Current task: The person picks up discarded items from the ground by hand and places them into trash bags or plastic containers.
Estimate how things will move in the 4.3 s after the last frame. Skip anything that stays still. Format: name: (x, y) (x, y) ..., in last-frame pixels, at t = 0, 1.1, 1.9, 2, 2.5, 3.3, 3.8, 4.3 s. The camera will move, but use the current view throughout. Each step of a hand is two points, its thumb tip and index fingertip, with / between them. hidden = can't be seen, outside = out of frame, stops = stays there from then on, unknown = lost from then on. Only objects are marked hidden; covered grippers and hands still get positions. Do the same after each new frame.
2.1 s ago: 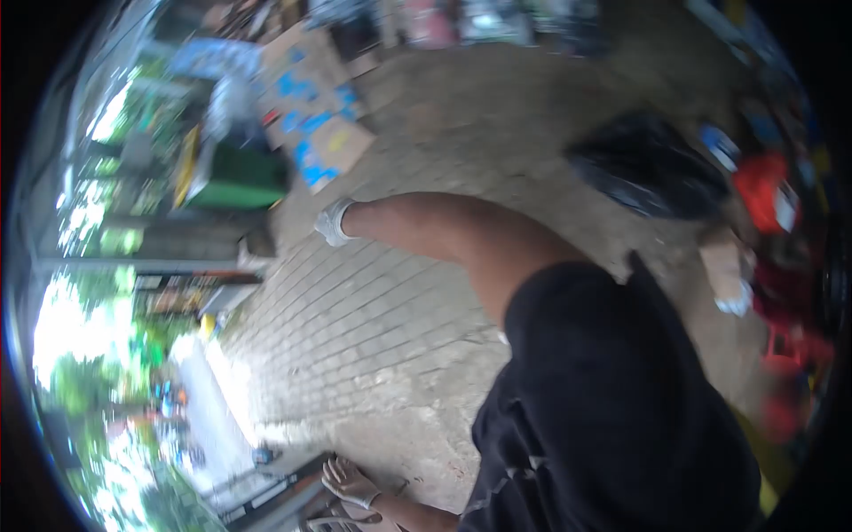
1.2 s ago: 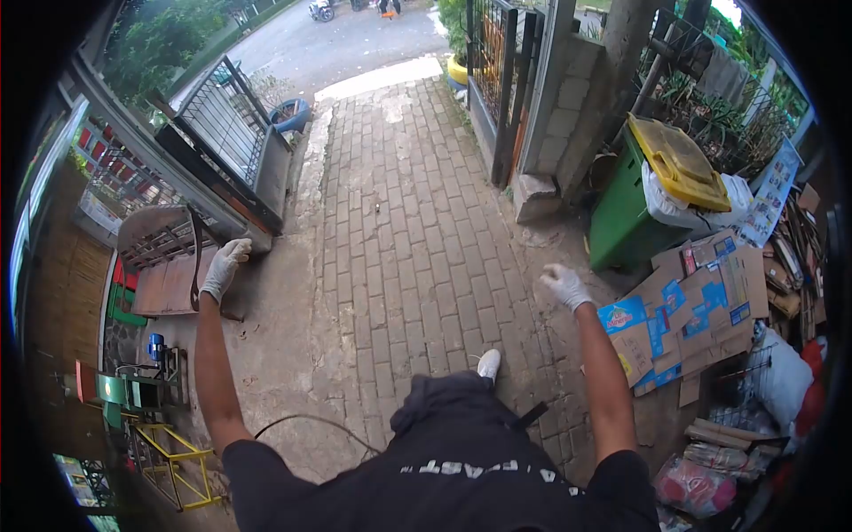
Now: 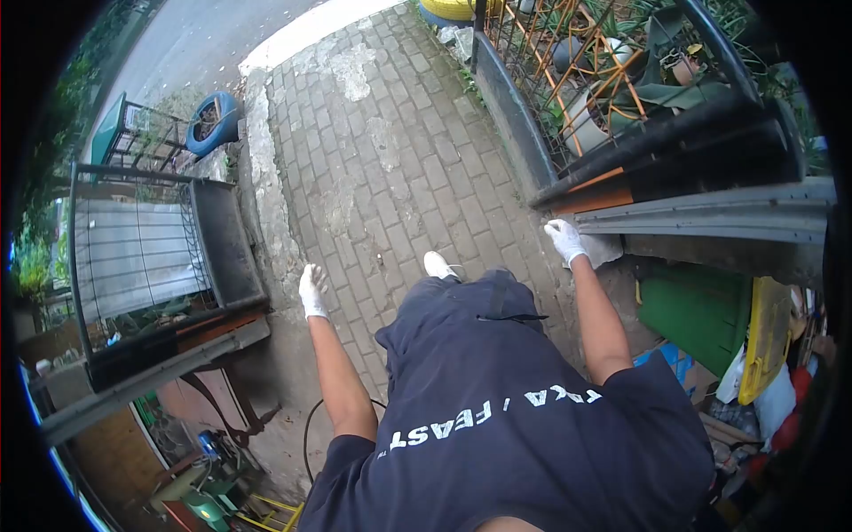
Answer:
left hand: (307, 266)/(313, 264) (262, 44)/(259, 56) outside outside outside outside outside unknown
right hand: (546, 226)/(550, 224) outside/(404, 4) outside outside outside outside outside unknown

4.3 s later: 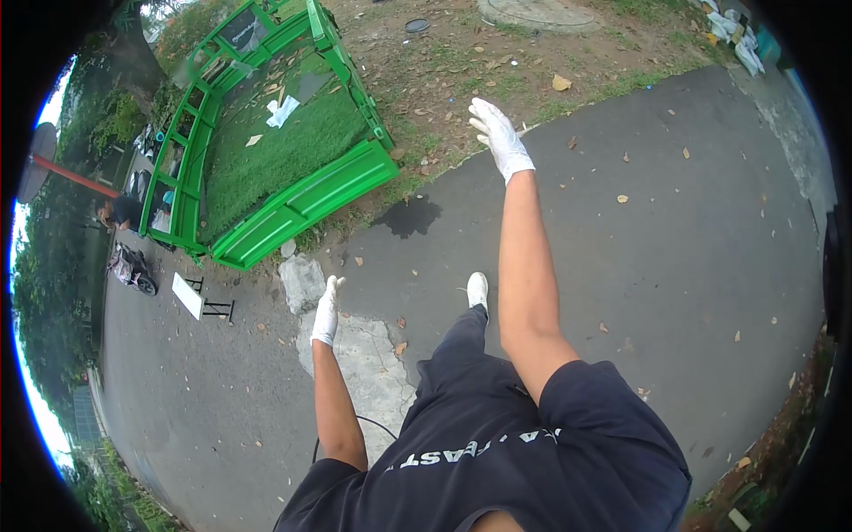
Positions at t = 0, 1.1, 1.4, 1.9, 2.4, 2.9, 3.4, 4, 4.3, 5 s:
left hand: (333, 275)/(345, 274) outside outside outside outside outside (352, 6)/(351, 12) (360, 33)/(356, 40) stops
right hand: (483, 108)/(476, 104) outside outside outside outside outside outside (369, 20)/(374, 21) (365, 29)/(372, 28) (370, 33)/(374, 32)

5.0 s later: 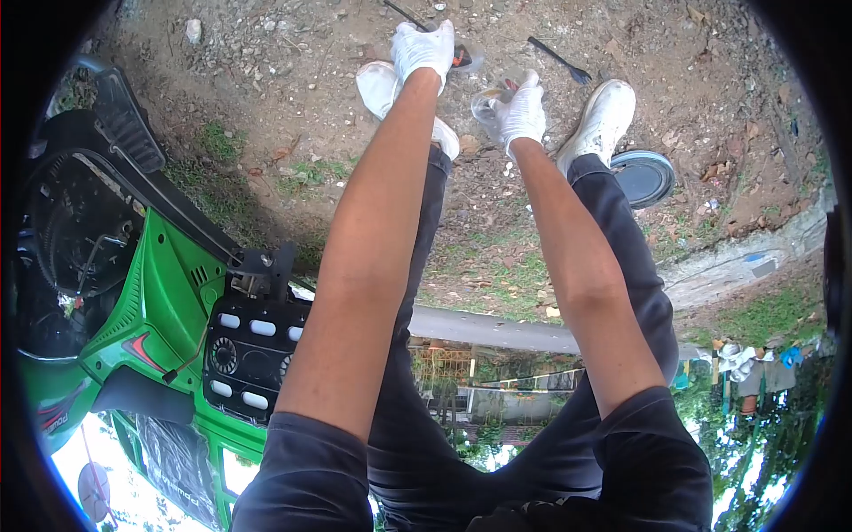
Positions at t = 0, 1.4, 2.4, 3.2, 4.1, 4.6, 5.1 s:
clear plastic cup with black utensil: (459, 59) (441, 104) (526, 72) hidden hidden hidden hidden
clear plastic cups with red label: (495, 104) (491, 89) (643, 120) (772, 459) (716, 493) hidden hidden
left hand: (452, 25)/(414, 31) (447, 77)/(436, 71) (570, 62)/(564, 58) unknown
right hand: (496, 103)/(529, 71) (486, 98)/(500, 59) (665, 112)/(670, 111) unknown

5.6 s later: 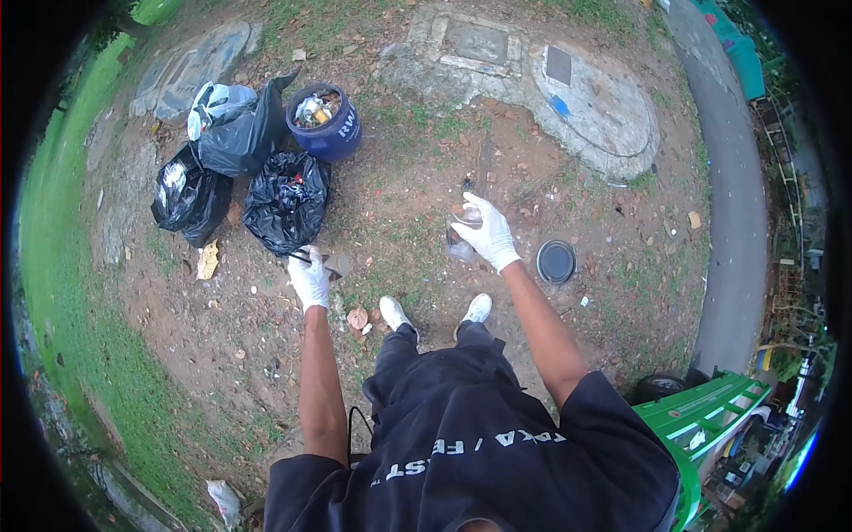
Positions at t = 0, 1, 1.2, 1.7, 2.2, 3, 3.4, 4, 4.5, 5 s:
clear plastic cup with black utensil: (334, 269) (643, 286) (659, 270) (694, 231) (752, 294) (779, 314) (778, 346) (778, 368) (776, 389) (776, 395)
clear plastic cups with red label: (463, 234) (649, 396) (663, 389) (703, 392) (733, 365) (780, 329) (776, 352) (776, 378) (773, 395) (774, 399)
black plastic spoon: (298, 255) (654, 255) (668, 240) (701, 207) (758, 277) (783, 307) (781, 344) (781, 368) (777, 388) (778, 393)
left hand: (315, 249)/(313, 250) (657, 267)/(654, 266) (672, 252)/(669, 252) (704, 218)/(700, 216) (758, 286)/(756, 287) (783, 312)/(782, 311) (781, 347)/(781, 346) (780, 370)/(781, 368) (777, 390)/(778, 389) (777, 394)/(778, 394)
right hand: (458, 224)/(470, 196) (653, 391)/(660, 396) (668, 384)/(672, 389) (707, 391)/(710, 398) (735, 364)/(736, 371) (781, 329)/(782, 334) (777, 352)/(777, 357) (778, 379)/(776, 384) (774, 396)/(773, 400) (775, 399)/(774, 402)

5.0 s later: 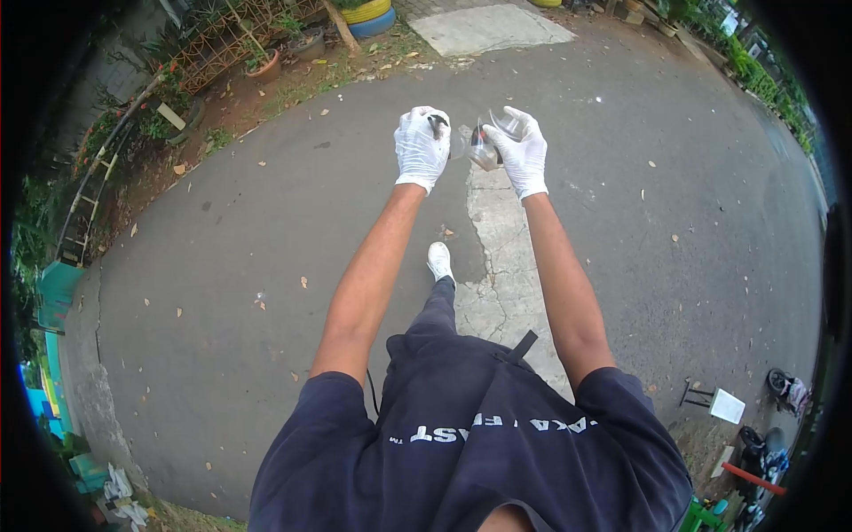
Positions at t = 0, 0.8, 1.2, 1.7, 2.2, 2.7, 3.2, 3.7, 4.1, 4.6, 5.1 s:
clear plastic cup with black utensil: (455, 140) outside outside outside outside outside outside outside outside outside outside
clear plastic cups with red label: (491, 142) outside outside outside outside outside outside outside outside outside outside
black plastic spoon: (435, 126) outside outside outside outside outside outside outside outside outside outside
left hand: (446, 123)/(444, 117) outside outside outside outside outside outside outside outside outside outside
right hand: (487, 132)/(507, 114) outside outside outside outside outside outside outside outside outside outside

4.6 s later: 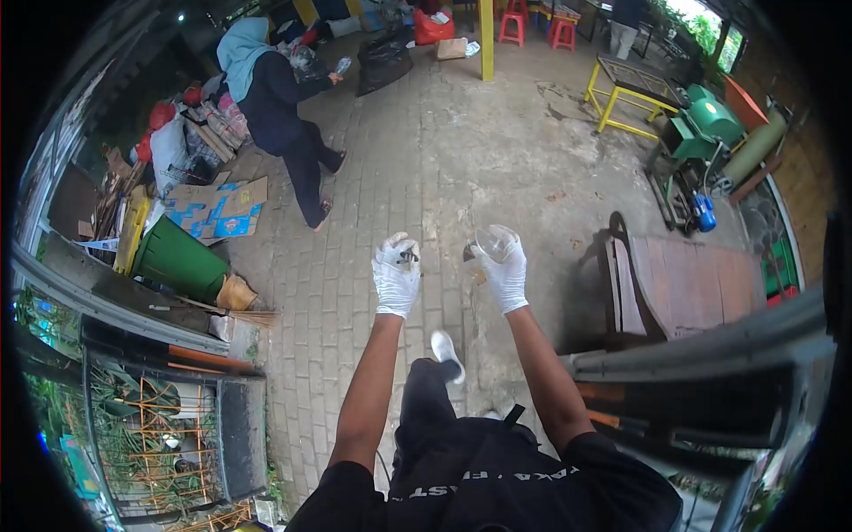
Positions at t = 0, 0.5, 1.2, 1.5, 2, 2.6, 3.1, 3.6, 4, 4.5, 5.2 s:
clear plastic cup with black utensil: (413, 258) (420, 95) (339, 54) (339, 36) (356, 18) (363, 13) outside (437, 16) (448, 30) hidden hidden
clear plastic cups with red label: (483, 250) (456, 92) (367, 42) (358, 21) (382, 7) outside outside (450, 12) (452, 29) hidden hidden
black plastic spoon: (406, 255) (417, 93) (338, 53) (337, 35) (351, 18) (352, 12) outside (436, 16) (449, 30) hidden hidden
left hand: (416, 250)/(414, 243) (420, 91)/(418, 89) (342, 54)/(339, 52) (341, 36)/(338, 34) (353, 17)/(351, 17) (358, 10)/(358, 13) outside (436, 15)/(435, 17) (449, 30)/(448, 30) (445, 34)/(443, 33) (411, 22)/(406, 20)
right hand: (477, 249)/(492, 231) (452, 86)/(462, 79) (366, 40)/(367, 33) (357, 19)/(361, 14) (381, 7)/(385, 3) outside outside (449, 12)/(452, 12) (451, 30)/(454, 28) (448, 37)/(449, 36) (438, 29)/(440, 28)

